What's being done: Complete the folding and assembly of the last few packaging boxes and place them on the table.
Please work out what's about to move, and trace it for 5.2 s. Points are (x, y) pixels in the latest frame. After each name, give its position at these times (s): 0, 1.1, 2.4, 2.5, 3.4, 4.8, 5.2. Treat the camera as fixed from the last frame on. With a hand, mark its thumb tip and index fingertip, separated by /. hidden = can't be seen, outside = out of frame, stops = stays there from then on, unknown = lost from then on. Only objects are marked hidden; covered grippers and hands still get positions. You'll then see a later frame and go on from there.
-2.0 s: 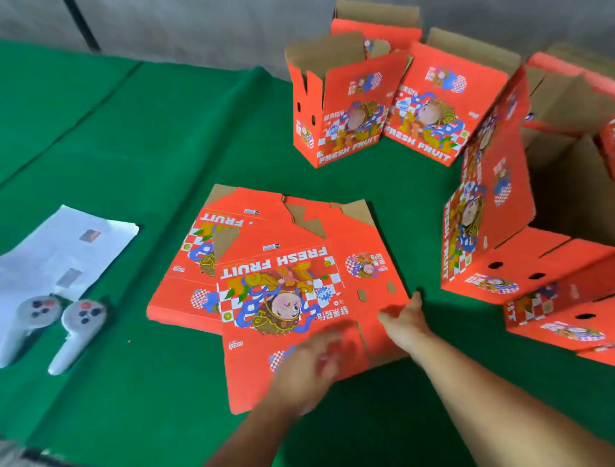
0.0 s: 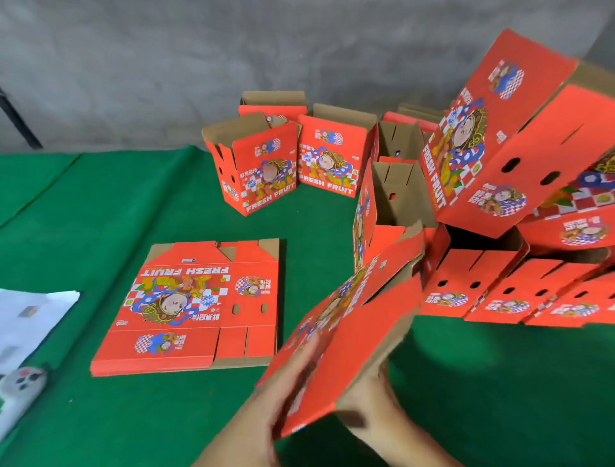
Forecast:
orange Fresh Fruit cardboard box: (341, 327) (363, 317) (355, 320) (357, 320) (352, 326) hidden hidden
right hand: outside/(170, 433) (444, 300)/(434, 291) (462, 287)/(465, 272) (464, 285)/(471, 272) (423, 307)/(426, 265) unknown

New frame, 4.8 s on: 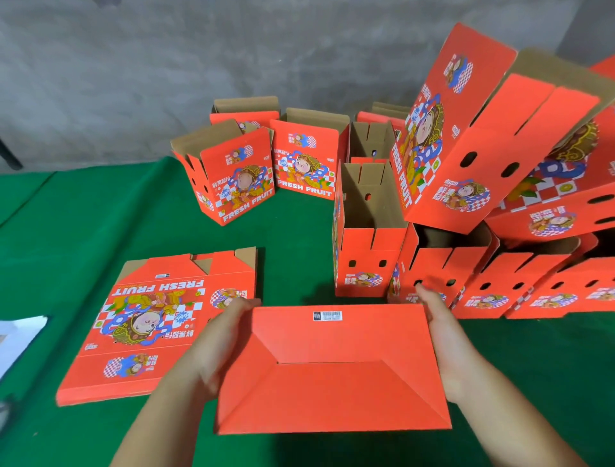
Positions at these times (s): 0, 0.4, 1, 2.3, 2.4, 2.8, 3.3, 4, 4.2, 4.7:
orange Fresh Fruit cardboard box: hidden hidden (312, 231) (395, 146) stops
orange Fresh Fruit cardboard box: (163, 323) (163, 323) (163, 323) (163, 323) (163, 323) (115, 326) (172, 340) (191, 367) (188, 371) hidden

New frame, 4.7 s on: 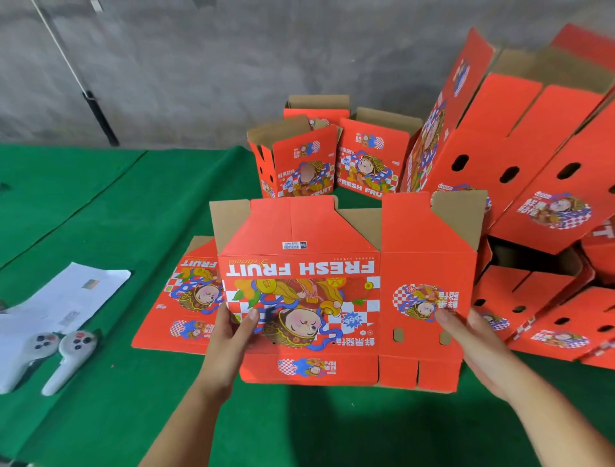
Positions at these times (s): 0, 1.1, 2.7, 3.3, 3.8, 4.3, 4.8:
orange Fresh Fruit cardboard box: (341, 294) (287, 306) (406, 318) (411, 336) (420, 357) (417, 365) (402, 355)
left hand: (258, 309)/(253, 296) (207, 285)/(219, 298) (324, 325)/(328, 316) (294, 303)/(281, 276) (306, 316)/(291, 278) (319, 321)/(331, 272) (345, 263)/(344, 279)
right hand: (432, 304)/(430, 285) (384, 265)/(420, 252) (481, 304)/(487, 289) (524, 316)/(499, 297) (466, 316)/(468, 285) (445, 350)/(472, 290) (427, 350)/(449, 294)

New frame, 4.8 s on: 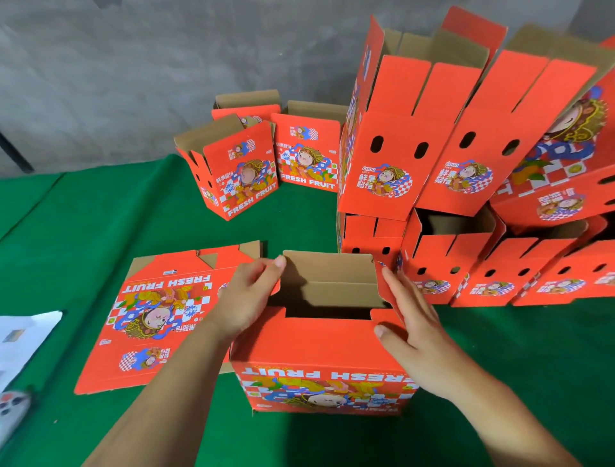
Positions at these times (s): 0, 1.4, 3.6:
orange Fresh Fruit cardboard box: (325, 342) (332, 332) (308, 300)
left hand: (284, 259)/(289, 274) (301, 266)/(307, 272) (244, 292)/(255, 285)
right hand: (375, 326)/(385, 270) (391, 296)/(379, 295) (361, 281)/(352, 285)

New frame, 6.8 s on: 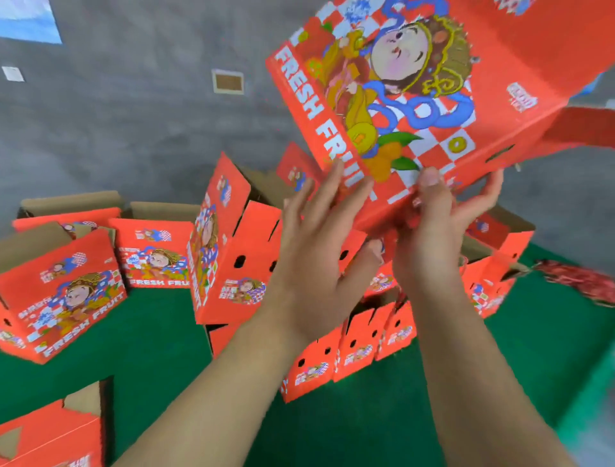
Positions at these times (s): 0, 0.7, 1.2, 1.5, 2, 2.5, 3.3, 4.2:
orange Fresh Fruit cardboard box: (428, 101) (527, 194) (468, 209) (463, 213) hidden hidden hidden hidden
orange Fresh Fruit cardboard box: (58, 433) (58, 433) (58, 433) (58, 433) (58, 433) outside outside outside
left hand: (370, 240)/(363, 180) (312, 273)/(315, 238) (312, 282)/(317, 252) (303, 290)/(307, 261) (118, 398)/(120, 366) outside outside outside
right hand: (420, 176)/(481, 172) (485, 214)/(569, 214) (445, 261)/(468, 242) (407, 258)/(439, 235) (134, 404)/(137, 360) outside outside (185, 418)/(223, 393)

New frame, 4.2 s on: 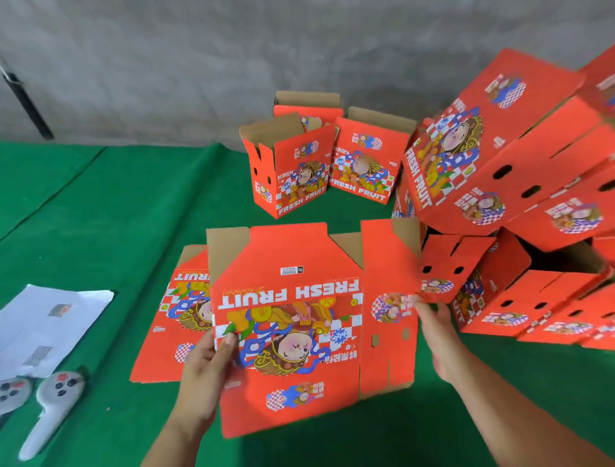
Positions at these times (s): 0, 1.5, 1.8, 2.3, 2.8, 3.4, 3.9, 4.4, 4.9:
orange Fresh Fruit cardboard box: (312, 323) (310, 279) (311, 313) (317, 303) (368, 305) (451, 338) (492, 335) (516, 352) (511, 347)
left hand: (234, 335)/(242, 325) (292, 285)/(303, 294) (253, 305)/(267, 311) (248, 295)/(232, 290) (289, 318)/(277, 297) (354, 357)/(369, 321) (357, 365)/(368, 329) (371, 348)/(341, 332) (365, 320)/(346, 318)
right hand: (412, 293)/(432, 291) (346, 347)/(335, 311) (400, 274)/(411, 240) (366, 259)/(376, 265) (446, 300)/(427, 297) (540, 381)/(513, 366) (577, 366)/(547, 355) (549, 373)/(545, 332) (505, 343)/(545, 293)

